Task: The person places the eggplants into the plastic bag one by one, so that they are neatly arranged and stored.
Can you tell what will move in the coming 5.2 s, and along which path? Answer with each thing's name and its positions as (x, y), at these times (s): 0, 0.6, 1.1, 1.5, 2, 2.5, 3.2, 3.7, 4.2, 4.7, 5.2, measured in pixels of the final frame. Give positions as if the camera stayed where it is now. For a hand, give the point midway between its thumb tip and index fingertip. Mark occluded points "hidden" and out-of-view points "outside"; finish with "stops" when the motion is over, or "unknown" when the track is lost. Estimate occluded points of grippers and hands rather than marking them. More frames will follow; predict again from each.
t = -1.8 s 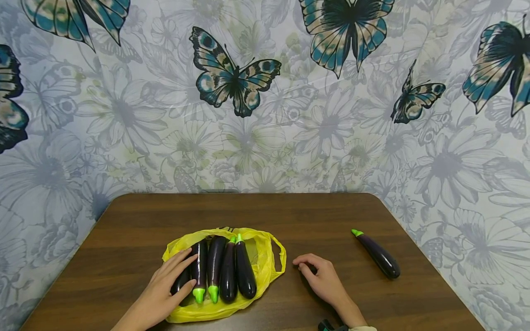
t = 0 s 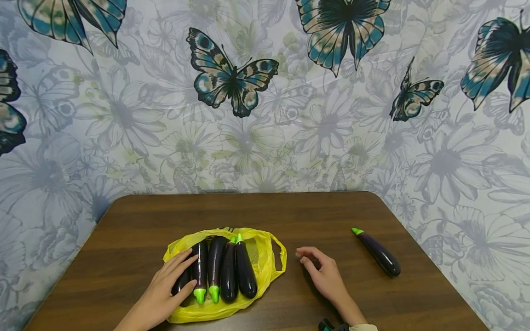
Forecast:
dark purple eggplant with green stem: (378, 252) (378, 252) (378, 252) (378, 252) (378, 252) (378, 252) (379, 251) (371, 250) (365, 248) (352, 244) (335, 241)
right hand: (299, 257) (312, 248) (326, 244) (339, 241) (359, 239) (373, 241) (379, 247) (372, 249) (365, 249) (353, 245) (336, 245)

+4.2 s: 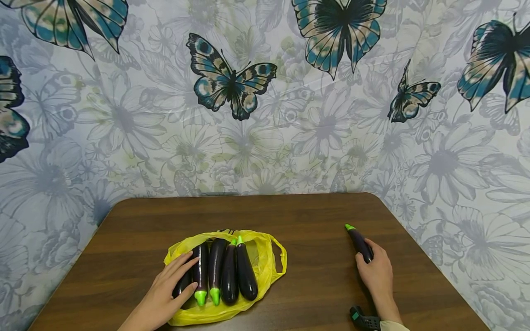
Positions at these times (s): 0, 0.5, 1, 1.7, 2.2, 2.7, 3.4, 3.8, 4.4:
dark purple eggplant with green stem: (364, 249) (352, 245) (334, 242) (305, 248) (290, 253) (275, 264) (269, 269) (271, 256) (259, 263)
right hand: (365, 250) (353, 246) (336, 245) (307, 253) (293, 259) (278, 269) (268, 279) (270, 267) (255, 276)

